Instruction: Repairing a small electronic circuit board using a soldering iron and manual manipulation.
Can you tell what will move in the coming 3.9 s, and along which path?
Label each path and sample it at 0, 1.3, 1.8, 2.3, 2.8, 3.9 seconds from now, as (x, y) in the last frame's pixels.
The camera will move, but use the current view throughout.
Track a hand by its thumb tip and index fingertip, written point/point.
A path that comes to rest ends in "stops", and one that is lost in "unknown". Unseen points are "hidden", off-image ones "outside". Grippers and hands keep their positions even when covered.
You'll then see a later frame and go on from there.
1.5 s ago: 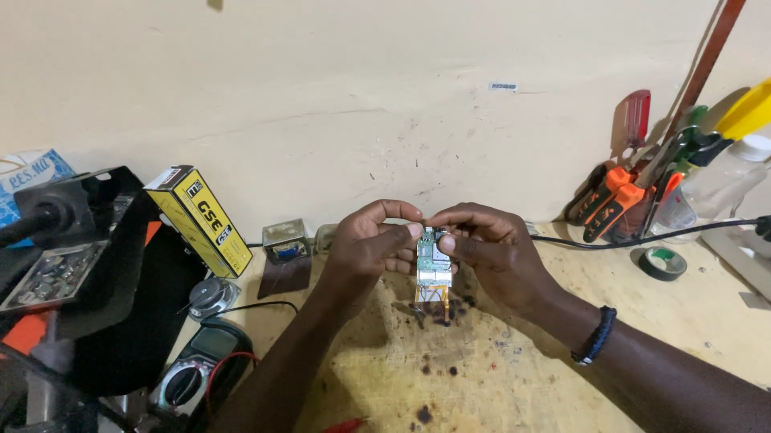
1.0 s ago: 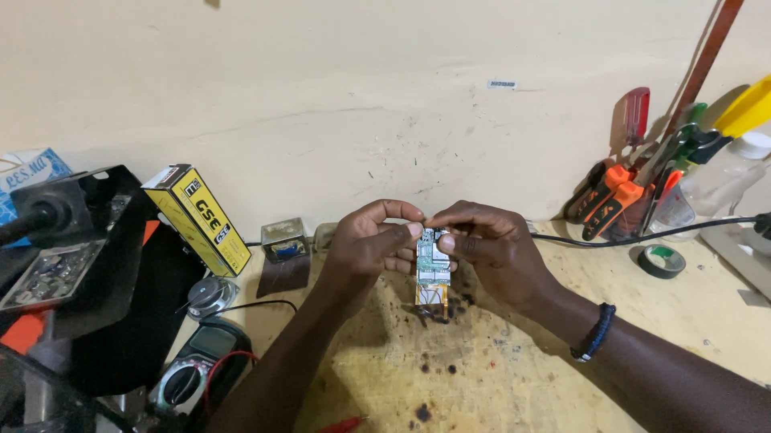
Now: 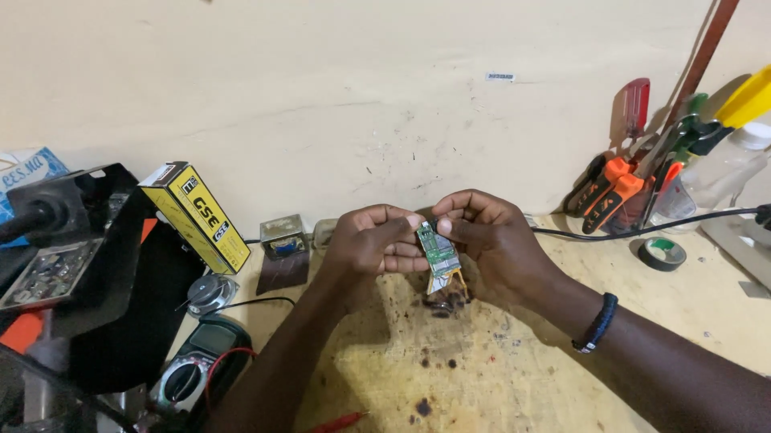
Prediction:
small green circuit board with wires: (438, 250) (441, 248) (442, 250) (448, 264) (421, 207) (433, 210)
left hand: (417, 218)/(423, 223) (417, 233)/(421, 240) (417, 234)/(420, 241) (431, 251)/(434, 256) (414, 222)/(410, 214) (429, 236)/(424, 213)
right hand: (432, 226)/(428, 209) (446, 240)/(432, 218) (447, 243)/(432, 220) (446, 257)/(427, 233) (453, 201)/(446, 211) (450, 210)/(444, 210)

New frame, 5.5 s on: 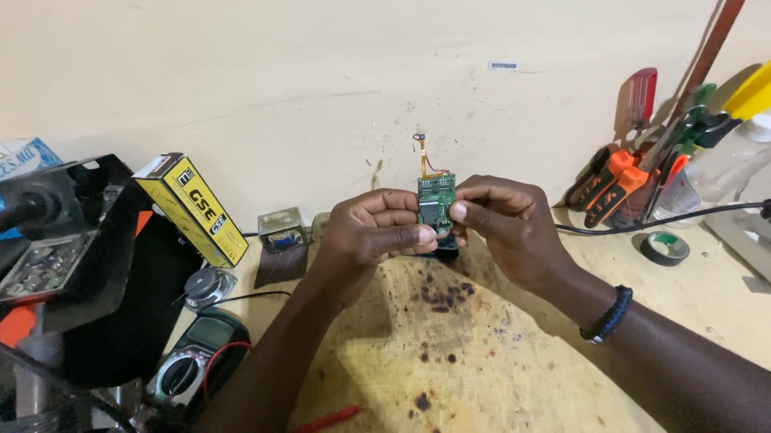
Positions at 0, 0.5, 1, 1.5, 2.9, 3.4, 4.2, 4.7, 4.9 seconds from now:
small green circuit board with wires: (436, 203) (437, 205) (436, 206) (433, 204) (412, 324) stops
black corded soldering iron: (14, 216) (14, 216) (14, 216) (14, 216) (14, 216) (28, 232) (217, 216) (304, 209) (315, 224)
left hand: (430, 233)/(426, 208) (434, 235)/(426, 206) (433, 234)/(427, 205) (428, 231)/(426, 204) (392, 217)/(388, 241) (422, 209)/(408, 224) (292, 239)/(296, 243) (267, 245)/(266, 249) (262, 241)/(263, 248)
right hand: (454, 206)/(450, 206) (455, 206)/(448, 207) (455, 207)/(448, 207) (452, 207)/(446, 210) (440, 260)/(435, 268) (102, 230)/(38, 208) unknown

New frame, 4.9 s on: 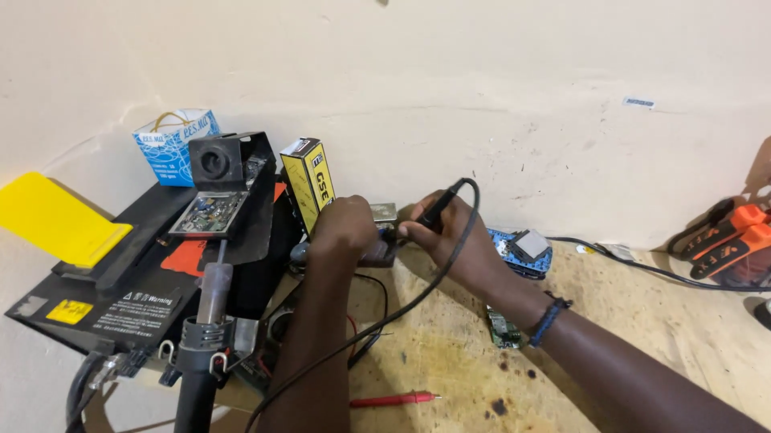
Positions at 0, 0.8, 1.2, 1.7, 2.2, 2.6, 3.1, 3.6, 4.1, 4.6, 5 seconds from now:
small green circuit board with wires: (504, 330) (504, 330) (504, 330) (504, 330) (504, 330) (504, 330) (504, 330) (534, 324) (536, 329) (519, 329) (510, 320)
black corded soldering iron: (431, 213) (431, 211) (470, 194) (513, 172) (454, 208) (581, 184) (624, 231) (633, 246) (640, 242) (635, 252) (611, 264)
left hand: (363, 222)/(359, 229) (363, 219)/(359, 228) (367, 223)/(362, 230) (365, 224)/(362, 232) (364, 230)/(359, 235) (415, 234)/(408, 238) (484, 254)/(481, 252) (497, 305)/(500, 300) (500, 344)/(517, 320) (491, 333)/(512, 323) (487, 320)/(495, 310)
right hand: (397, 226)/(409, 218) (398, 233)/(400, 222) (437, 221)/(435, 210) (493, 178)/(489, 180) (424, 228)/(424, 218) (558, 196)/(564, 170) (577, 248)/(588, 232) (584, 248)/(601, 235) (602, 236)/(618, 233) (590, 247)/(608, 245) (571, 275)/(584, 266)

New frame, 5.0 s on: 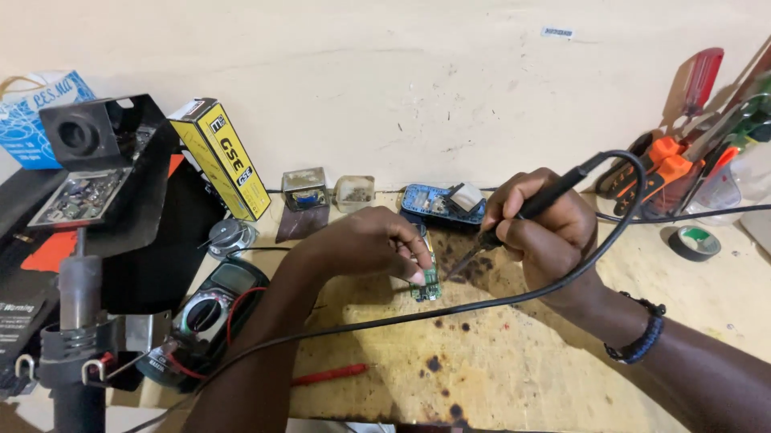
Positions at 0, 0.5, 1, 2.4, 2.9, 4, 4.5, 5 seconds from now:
small green circuit board with wires: (425, 280) (423, 279) (423, 277) (402, 188) (401, 186) (406, 186) stops
black corded soldering iron: (530, 209) (531, 224) (533, 221) (512, 229) (499, 235) (497, 239) stops
left hand: (422, 280)/(431, 269) (431, 269)/(397, 278) (433, 275)/(398, 267) (402, 190)/(394, 186) (401, 186)/(392, 189) (408, 185)/(398, 191) stops
right hand: (497, 225)/(508, 214) (487, 228)/(502, 226) (474, 208)/(500, 216) (472, 221)/(487, 218) (461, 231)/(470, 222) (457, 236)/(473, 224) stops

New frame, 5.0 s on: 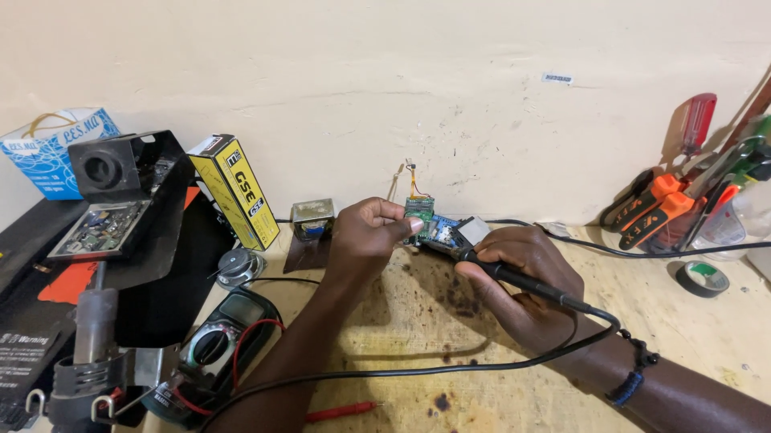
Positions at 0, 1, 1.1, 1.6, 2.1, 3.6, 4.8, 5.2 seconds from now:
black corded soldering iron: (507, 275) (503, 275) (504, 278) (509, 290) (501, 292) stops
right hand: (465, 272)/(482, 256) (463, 275)/(478, 260) (463, 275)/(478, 260) (469, 281)/(482, 270) (462, 288)/(472, 271) stops

